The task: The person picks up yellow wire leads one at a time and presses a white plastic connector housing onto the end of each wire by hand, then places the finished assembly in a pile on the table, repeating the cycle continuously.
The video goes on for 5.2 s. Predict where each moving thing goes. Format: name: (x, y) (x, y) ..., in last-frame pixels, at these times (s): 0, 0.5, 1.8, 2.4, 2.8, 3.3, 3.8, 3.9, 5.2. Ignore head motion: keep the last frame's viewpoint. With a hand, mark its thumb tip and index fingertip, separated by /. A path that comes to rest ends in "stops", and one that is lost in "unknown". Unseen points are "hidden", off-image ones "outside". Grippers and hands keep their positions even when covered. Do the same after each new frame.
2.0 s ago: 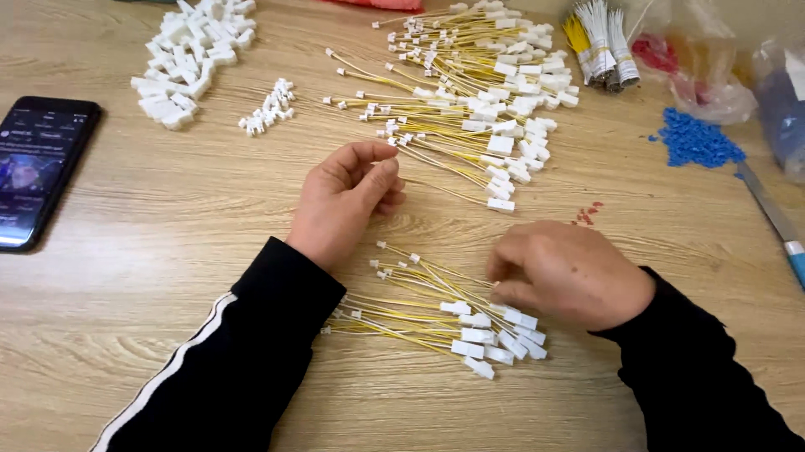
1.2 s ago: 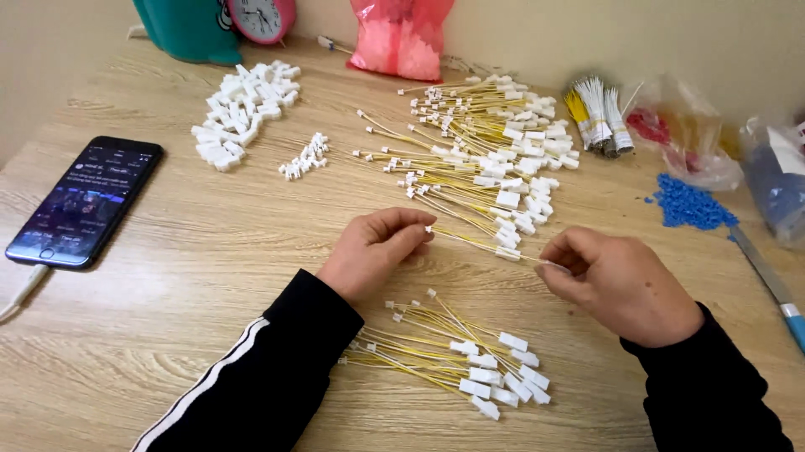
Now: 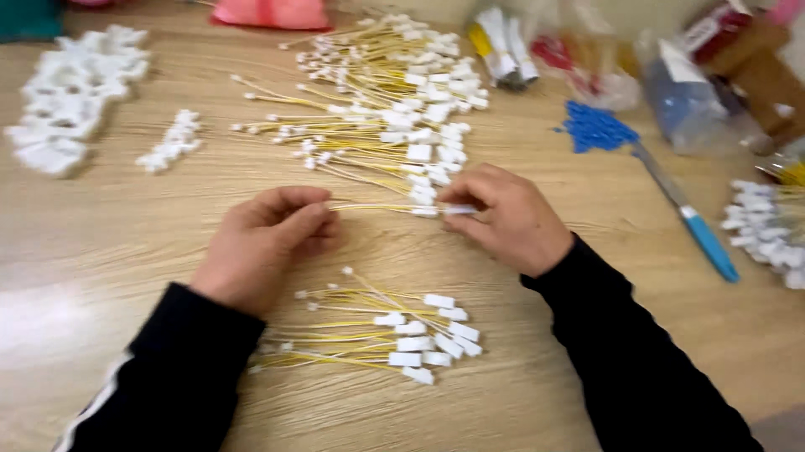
yellow and white wire lead with white connectors: (396, 207) (385, 204) (390, 210) (370, 211) (366, 204) (328, 196) (323, 199) (322, 198) (337, 196)
left hand: (324, 209)/(328, 198) (327, 213)/(331, 203) (332, 218)/(338, 208) (337, 217)/(344, 203) (328, 209)/(334, 196) (296, 195)/(304, 186) (299, 196)/(308, 187) (300, 198)/(308, 187) (323, 203)/(333, 191)
right hand: (441, 221)/(442, 196) (494, 253)/(490, 249) (492, 256)/(497, 254) (385, 224)/(376, 212) (380, 225)/(376, 214) (339, 220)/(332, 216) (328, 219)/(327, 217) (328, 221)/(336, 216) (339, 188)/(339, 195)

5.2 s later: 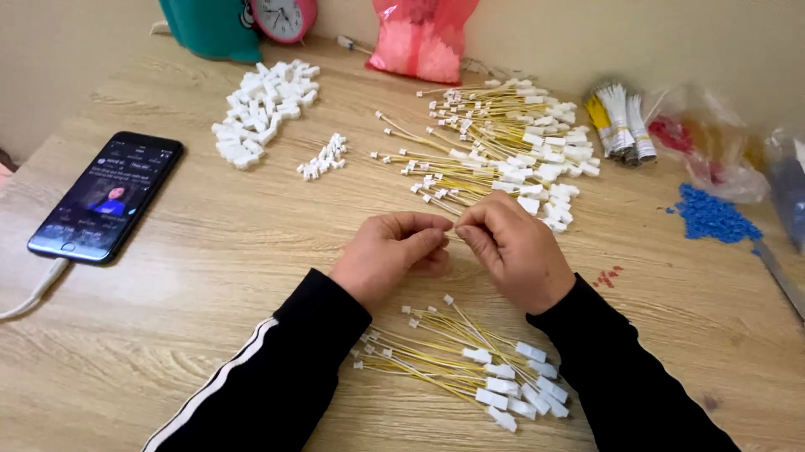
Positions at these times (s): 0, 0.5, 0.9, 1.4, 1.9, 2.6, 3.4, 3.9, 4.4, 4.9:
yellow and white wire lead with white connectors: (454, 231) (483, 273) (496, 286) (481, 277) (473, 267) (476, 269) (488, 285) (473, 260) (459, 243) (456, 245)
left hand: (441, 234)/(449, 226) (453, 243)/(460, 244) (454, 243)/(460, 242) (449, 237)/(453, 238) (447, 239)/(449, 240) (446, 233)/(451, 236) (451, 245)/(450, 244) (445, 238)/(447, 221) (446, 236)/(439, 215) (445, 237)/(438, 216)
right hand: (464, 225)/(461, 231) (459, 239)/(459, 239) (461, 239)/(461, 241) (456, 237)/(452, 236) (458, 236)/(444, 233) (458, 236)/(454, 234) (454, 242)/(449, 235) (460, 243)/(455, 234) (462, 242)/(458, 237) (456, 245)/(454, 244)

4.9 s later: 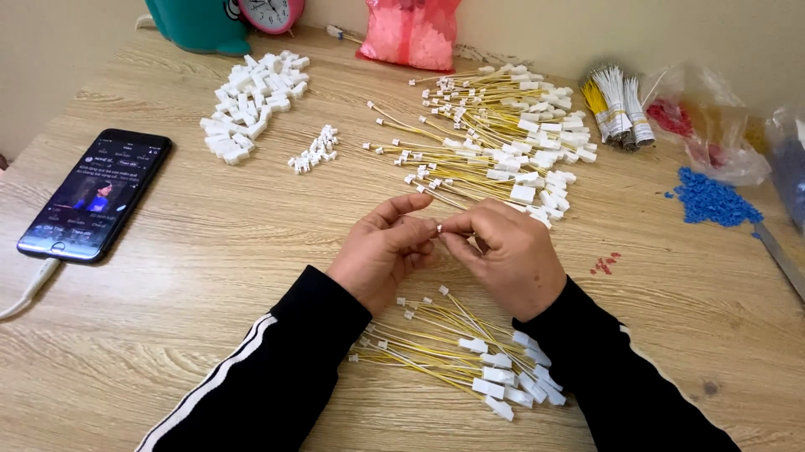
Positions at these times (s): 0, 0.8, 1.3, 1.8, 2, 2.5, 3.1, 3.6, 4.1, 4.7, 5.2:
yellow and white wire lead with white connectors: (445, 232) (444, 231) (446, 230) (472, 234) (473, 226) (468, 246) stops
yellow and white wire lead with white connectors: (479, 329) (479, 329) (479, 329) (479, 329) (479, 329) (480, 329) (491, 307) (493, 302) (493, 310) (502, 275) (505, 272)
left hand: (434, 224)/(427, 203) (434, 226)/(429, 199) (434, 228)/(430, 199) (439, 226)/(437, 198) (440, 220)/(434, 188) (422, 208)/(416, 194) (460, 262)/(465, 249) (458, 265)/(461, 254) (455, 270)/(458, 261) (449, 261)/(461, 257) (442, 257)/(457, 249)
right hand: (444, 231)/(442, 230) (442, 227)/(439, 221) (445, 231)/(441, 223) (446, 233)/(440, 221) (454, 226)/(447, 212) (454, 304)/(465, 300) (471, 274)/(469, 271) (510, 334)/(516, 316) (516, 341)/(529, 341) (543, 292)/(547, 297) (543, 291)/(538, 281)

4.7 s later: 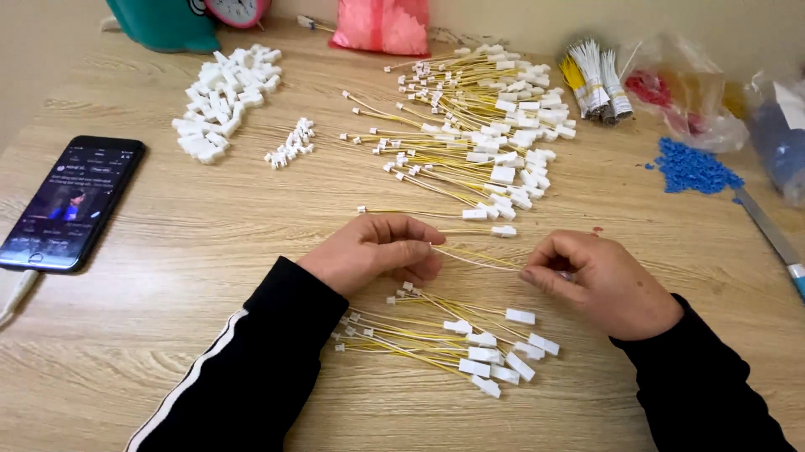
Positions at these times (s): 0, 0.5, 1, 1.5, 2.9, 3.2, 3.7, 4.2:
yellow and white wire lead with white connectors: (482, 260) (485, 257) (488, 250) (475, 251) (485, 244) (475, 239) (442, 233) (438, 233)
left hand: (429, 249)/(442, 245) (424, 245)/(438, 237) (425, 243)/(433, 236) (419, 246)/(420, 233) (424, 247)/(428, 237) (427, 243)/(432, 234) (427, 237)/(427, 213) (428, 235)/(427, 209)
right hand: (527, 274)/(531, 278) (526, 273)/(522, 263) (529, 265)/(519, 243) (515, 268)/(517, 255) (574, 249)/(579, 246) (509, 251)/(511, 231) (449, 221)/(443, 220) (435, 227)/(433, 223)

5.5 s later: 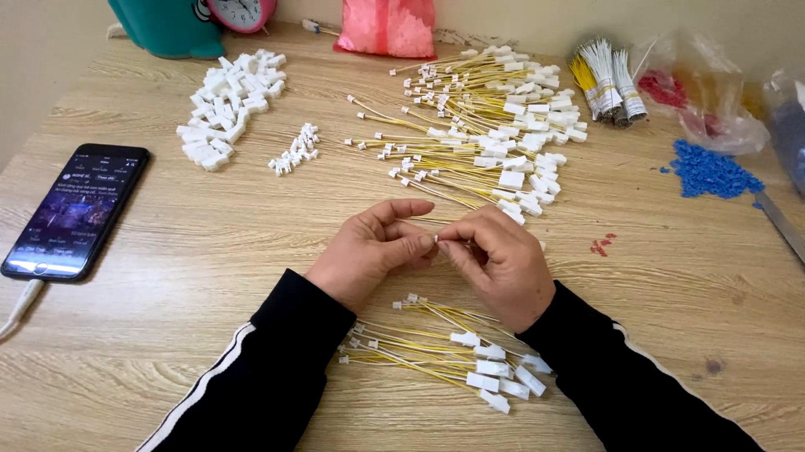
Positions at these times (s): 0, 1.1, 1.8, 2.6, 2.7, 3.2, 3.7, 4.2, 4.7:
yellow and white wire lead with white connectors: (443, 241) (475, 248) (470, 232) stops
yellow and white wire lead with white connectors: (468, 329) (468, 329) (446, 315) (456, 248) (459, 247) (463, 249) (488, 253) stops
left hand: (433, 241)/(429, 210) (431, 248)/(436, 208) (423, 214)/(421, 199) (436, 234)/(444, 232) (435, 233)/(443, 231) (435, 241)/(441, 226) (428, 243)/(431, 223) stops
right hand: (445, 238)/(440, 233) (443, 247)/(436, 235) (436, 312)/(451, 305) (462, 263)/(470, 263) (463, 260)/(469, 259) (466, 258)/(472, 254) (598, 214)/(588, 202) (613, 257)/(597, 248) (602, 258)/(592, 250)

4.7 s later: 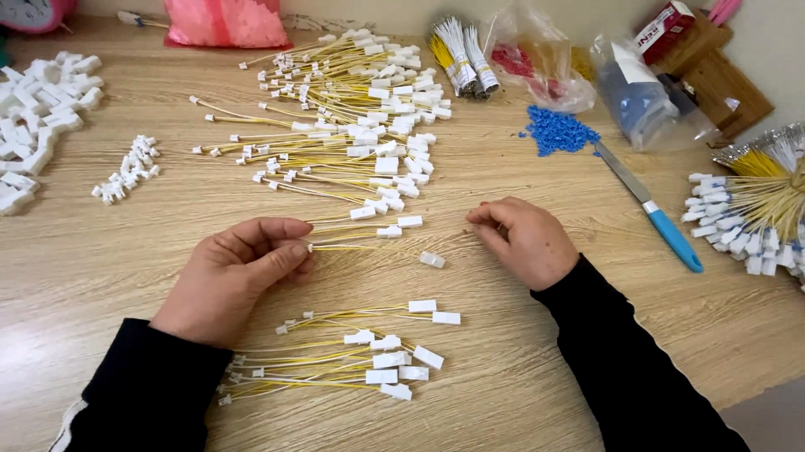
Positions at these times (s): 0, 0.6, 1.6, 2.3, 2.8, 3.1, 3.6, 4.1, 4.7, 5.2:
yellow and white wire lead with white connectors: (370, 247) (373, 250) (325, 246) (318, 244) (312, 240) (307, 241) (303, 258) (314, 256) stops
left hand: (305, 251)/(308, 232) (310, 254)/(313, 233) (313, 251)/(320, 235) (313, 248)/(318, 236) (311, 243)/(318, 240) (307, 238)/(311, 242) (304, 245)/(312, 253) (308, 241)/(316, 240) stops
right hand: (480, 227)/(471, 220) (466, 232)/(467, 230) (327, 231)/(308, 228) (327, 231)/(322, 209) (316, 235)/(304, 222) (313, 238)/(297, 231) (304, 245)/(280, 250) (304, 236)/(293, 239) (299, 237)/(288, 236) (307, 237)/(292, 237)

